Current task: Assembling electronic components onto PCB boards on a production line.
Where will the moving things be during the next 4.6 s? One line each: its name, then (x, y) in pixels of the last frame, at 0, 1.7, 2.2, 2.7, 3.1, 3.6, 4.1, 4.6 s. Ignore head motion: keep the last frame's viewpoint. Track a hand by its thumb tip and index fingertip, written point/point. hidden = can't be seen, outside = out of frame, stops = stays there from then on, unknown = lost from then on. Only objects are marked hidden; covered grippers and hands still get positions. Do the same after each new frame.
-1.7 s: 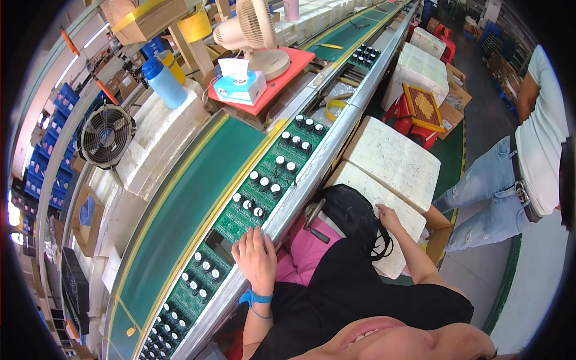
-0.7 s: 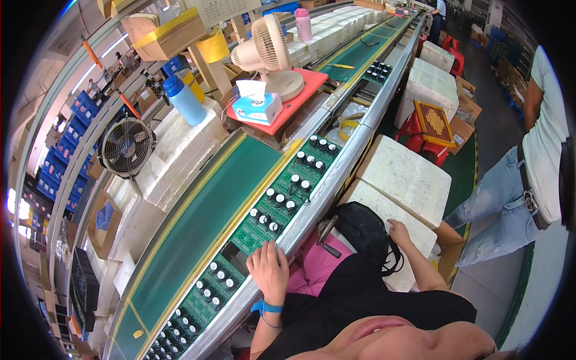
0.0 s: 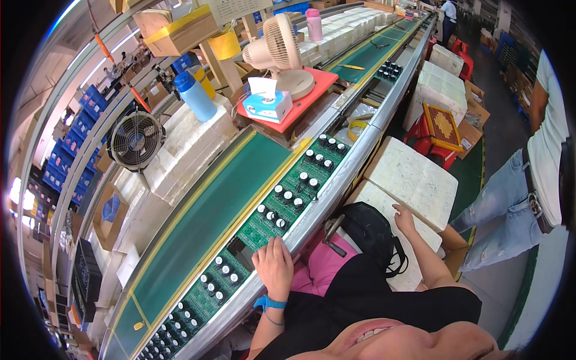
right hand: (396, 214)/(393, 205) (392, 228)/(392, 223) (395, 232)/(394, 225) (400, 221)/(397, 214) (391, 193)/(388, 186) (372, 169)/(366, 161) (357, 176)/(351, 169) (355, 178)/(347, 172)

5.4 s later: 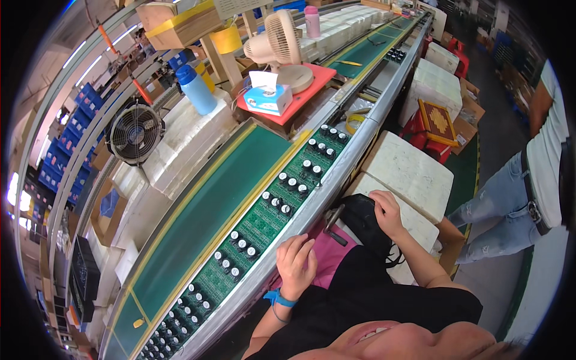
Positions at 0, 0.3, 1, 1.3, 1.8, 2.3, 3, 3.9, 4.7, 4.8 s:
left hand: (312, 251)/(313, 241) (328, 244)/(331, 233) (291, 238)/(309, 236) (299, 243)/(309, 238) (289, 273)/(281, 264) (288, 261)/(274, 255) (301, 263)/(298, 261) (232, 307)/(236, 308) (257, 270)/(253, 262) (259, 268)/(255, 259)
right hand: (377, 201)/(371, 194) (343, 196)/(338, 191) (321, 273)/(298, 264) (319, 275)/(299, 267) (312, 260)/(280, 259) (313, 244)/(273, 248) (307, 255)/(283, 257) (293, 213)/(283, 213) (364, 116)/(358, 112) (362, 114)/(357, 110)

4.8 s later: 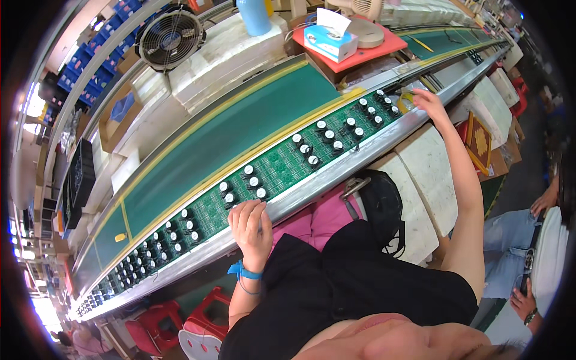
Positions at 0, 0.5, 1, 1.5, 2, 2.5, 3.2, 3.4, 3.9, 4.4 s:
green circuit board with eight capacitors: (371, 112) (370, 113) (373, 111) (358, 117) (302, 204) (258, 227) (162, 269) (154, 281) (150, 280) (144, 288)
green circuit board with six capacitors: (304, 150) (304, 150) (304, 150) (304, 150) (304, 150) (309, 147) (277, 105) (246, 96) (238, 102) (222, 123)
left hand: (263, 213)/(262, 204) (263, 210)/(263, 202) (265, 203)/(264, 194) (295, 190)/(298, 175) (267, 203)/(296, 188) (213, 246)/(231, 229) (154, 306)/(154, 290) (152, 319)/(149, 304) (147, 315)/(144, 302) (145, 320)/(141, 305)
right hand: (418, 97)/(413, 90) (379, 97)/(377, 99) (382, 98)/(377, 94) (381, 95)/(373, 89) (331, 169)/(323, 150) (333, 121)/(332, 125) (299, 86)/(296, 88) (262, 79)/(266, 80) (250, 88)/(265, 75) (273, 159)/(272, 157)

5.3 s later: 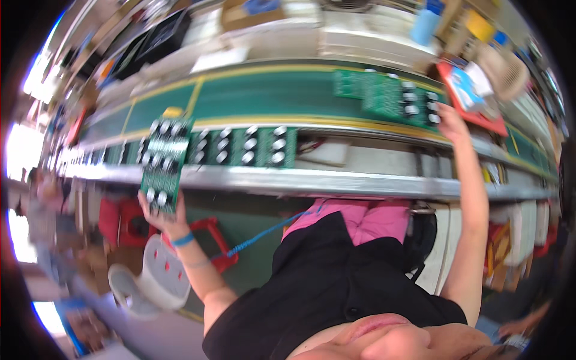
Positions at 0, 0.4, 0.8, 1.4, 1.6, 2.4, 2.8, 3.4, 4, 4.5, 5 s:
green circuit board with eight capacitors: (164, 164) (141, 172) (259, 155) (368, 191) (375, 204) (437, 203) (441, 205) (439, 234) (447, 246) (459, 224) (399, 159)
green circuit board with six capacitors: (403, 101) (415, 88) (410, 90) stops
green circuit board with nine capacitors: (249, 146) (249, 146) (249, 146) (249, 146) (249, 146) (266, 133) (288, 139) (468, 175) (515, 184) (523, 181) (523, 175)
green circuit board with nine capacitors: (187, 147) (187, 147) (187, 147) (187, 147) (187, 147) (191, 141) (207, 143) (415, 166) (495, 181) (511, 177) (512, 172)
green circuit board with six capacitors: hidden hidden hidden hidden hidden (145, 150) (155, 151) (314, 148) (428, 157) (466, 164) (462, 164)
left hand: (140, 194)/(147, 183) (123, 203)/(128, 185) (208, 153)/(239, 139) (326, 156)/(355, 166) (340, 162)/(369, 178) (136, 152)/(131, 153) (146, 151)/(145, 148) (301, 175)/(305, 153) (422, 190)/(432, 169) (439, 178)/(448, 170) (350, 141)/(353, 153)
right hand: (433, 106)/(427, 102) (439, 98)/(436, 98) (408, 107)/(399, 103) (406, 190)/(403, 190) (414, 206)/(406, 199) (462, 231)/(460, 211) (465, 235)/(462, 217) (461, 261)/(460, 246) (458, 277)/(457, 265) (475, 251)/(473, 241) (426, 161)/(425, 168)

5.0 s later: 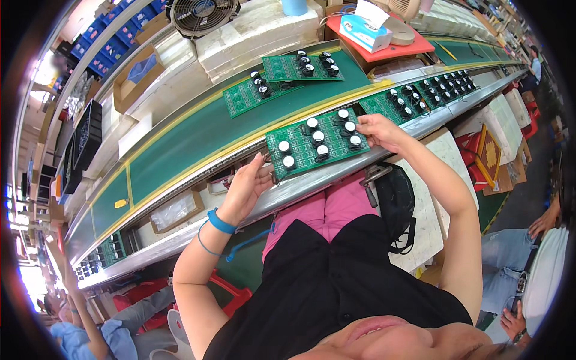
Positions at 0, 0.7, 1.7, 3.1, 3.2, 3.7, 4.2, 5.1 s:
green circuit board with six capacitors: (303, 67) (303, 67) (307, 66) (223, 183) (220, 184) (229, 181) (237, 176) (240, 176)
left hand: (259, 154)/(273, 160) (268, 147)/(274, 158) (275, 67)/(268, 74) (190, 208)/(186, 198) (189, 210)/(185, 199) (199, 201)/(197, 190) (213, 193)/(211, 184) (222, 97)/(223, 101)
right hand: (353, 125)/(356, 132) (353, 124)/(355, 130) (343, 67)/(340, 66) (435, 111)/(433, 103) (437, 114)/(435, 106) (442, 123)/(441, 116) (443, 126)/(441, 119) (346, 92)/(337, 79)

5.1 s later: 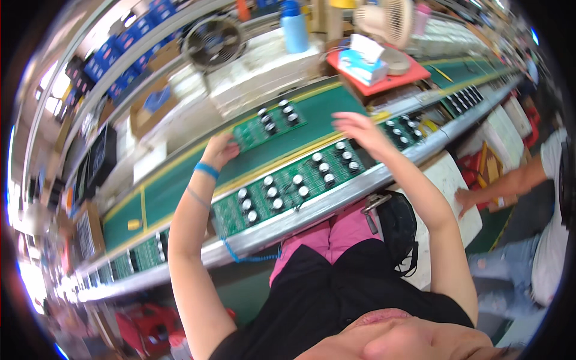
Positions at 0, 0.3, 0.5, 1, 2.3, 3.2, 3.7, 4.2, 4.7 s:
green circuit board with six capacitors: (268, 125) (267, 127) (266, 122) (190, 157) (194, 235) (203, 229) stops
left hand: (231, 133)/(232, 136) (226, 137)/(227, 140) (236, 129)/(238, 128) (165, 173)/(171, 169) (171, 242)/(172, 237) (185, 237)/(183, 232) (185, 240)/(179, 233) (186, 239)/(173, 230) (188, 230)/(182, 221)
right hand: (344, 128)/(335, 116) (293, 106)/(296, 109) (299, 104)/(300, 106) (269, 222)/(260, 214) (259, 250)/(250, 242) (268, 249)/(260, 243) (298, 240)/(289, 233) (398, 155)/(393, 144) (393, 158)/(388, 141)

